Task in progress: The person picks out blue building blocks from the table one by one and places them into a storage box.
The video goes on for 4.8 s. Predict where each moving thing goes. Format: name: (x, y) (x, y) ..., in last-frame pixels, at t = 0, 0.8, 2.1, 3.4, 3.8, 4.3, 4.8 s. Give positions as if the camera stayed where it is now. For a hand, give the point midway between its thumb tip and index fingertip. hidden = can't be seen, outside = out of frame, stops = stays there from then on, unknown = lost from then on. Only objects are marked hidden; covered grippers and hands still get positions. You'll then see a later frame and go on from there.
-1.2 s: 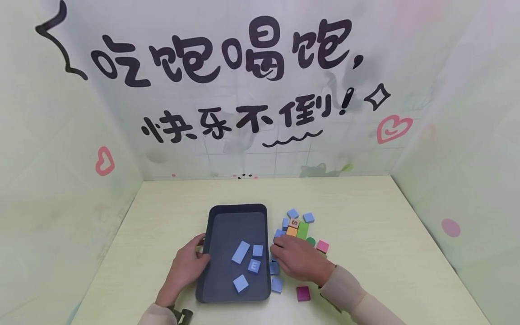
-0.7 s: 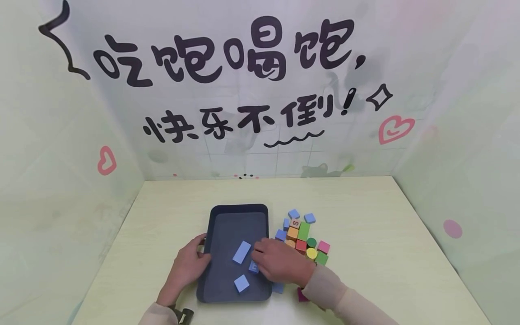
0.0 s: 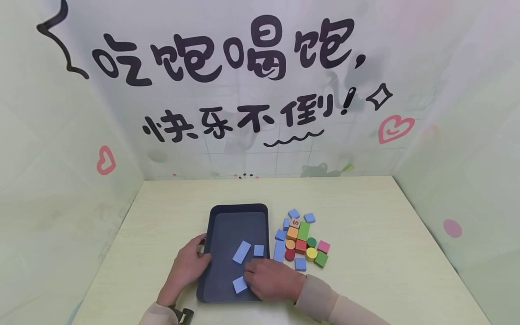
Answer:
right hand: (240, 281) (241, 283) (274, 268) (266, 285) (268, 282) (271, 276) (268, 266)

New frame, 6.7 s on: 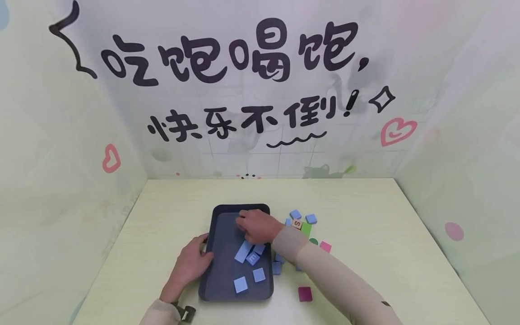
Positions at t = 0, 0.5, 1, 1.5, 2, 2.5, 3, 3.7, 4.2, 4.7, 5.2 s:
right hand: (239, 230) (242, 234) (244, 235) (242, 234) (240, 231) (253, 238) (269, 251) stops

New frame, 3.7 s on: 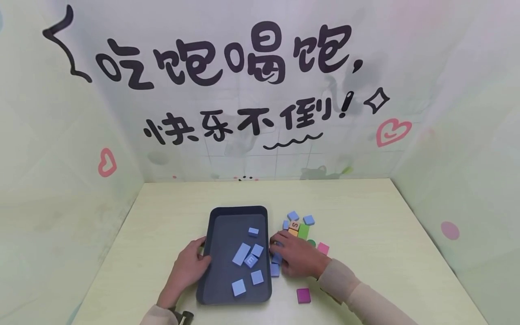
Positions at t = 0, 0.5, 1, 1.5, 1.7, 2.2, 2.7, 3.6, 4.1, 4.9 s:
long blue rectangular block: (277, 255) (277, 256) (275, 255) (276, 256) (277, 256) (276, 255) (275, 251) (250, 247) (234, 259) (227, 257)
right hand: (267, 255) (268, 252) (267, 251) (267, 251) (268, 252) (269, 252) (266, 247) (240, 248) (224, 260) (216, 268)

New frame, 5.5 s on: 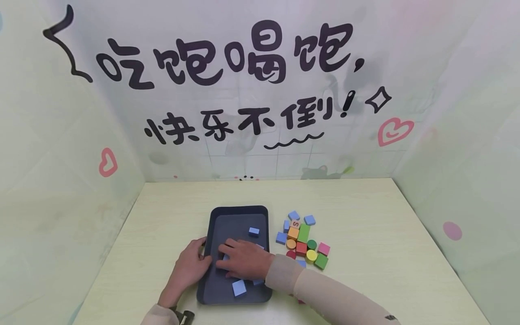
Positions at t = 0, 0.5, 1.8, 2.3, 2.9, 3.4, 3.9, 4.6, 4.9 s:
right hand: (215, 271) (215, 271) (216, 263) (236, 254) (259, 254) (264, 265) (262, 269) (262, 264) (265, 263)

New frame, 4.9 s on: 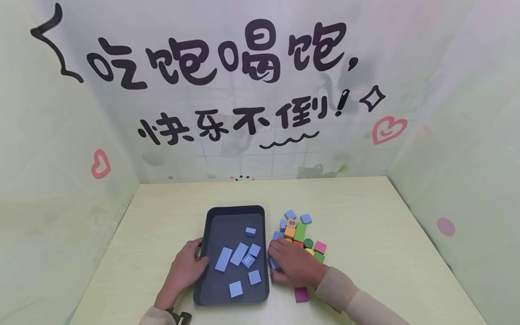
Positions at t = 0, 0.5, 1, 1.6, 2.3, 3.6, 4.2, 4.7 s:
blue square block: (274, 264) (272, 257) (268, 252) hidden hidden hidden (234, 275) (234, 275)
right hand: (262, 263) (261, 256) (259, 249) (234, 261) (220, 278) (218, 280) (224, 266) (250, 239)

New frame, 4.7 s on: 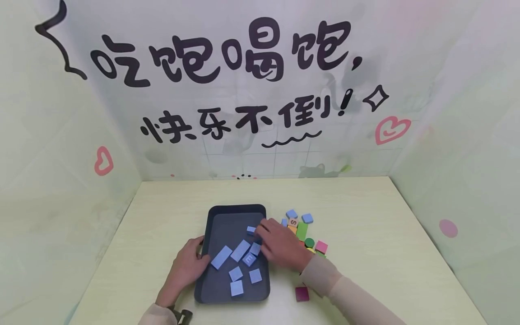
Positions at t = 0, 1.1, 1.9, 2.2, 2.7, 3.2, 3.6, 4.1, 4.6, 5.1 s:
blue square block: hidden (276, 237) (276, 239) hidden hidden hidden hidden hidden (251, 224) (250, 225)
right hand: (252, 238) (263, 236) (263, 236) (263, 234) (260, 229) (245, 233) (237, 243) (240, 240) (240, 239) (243, 236)

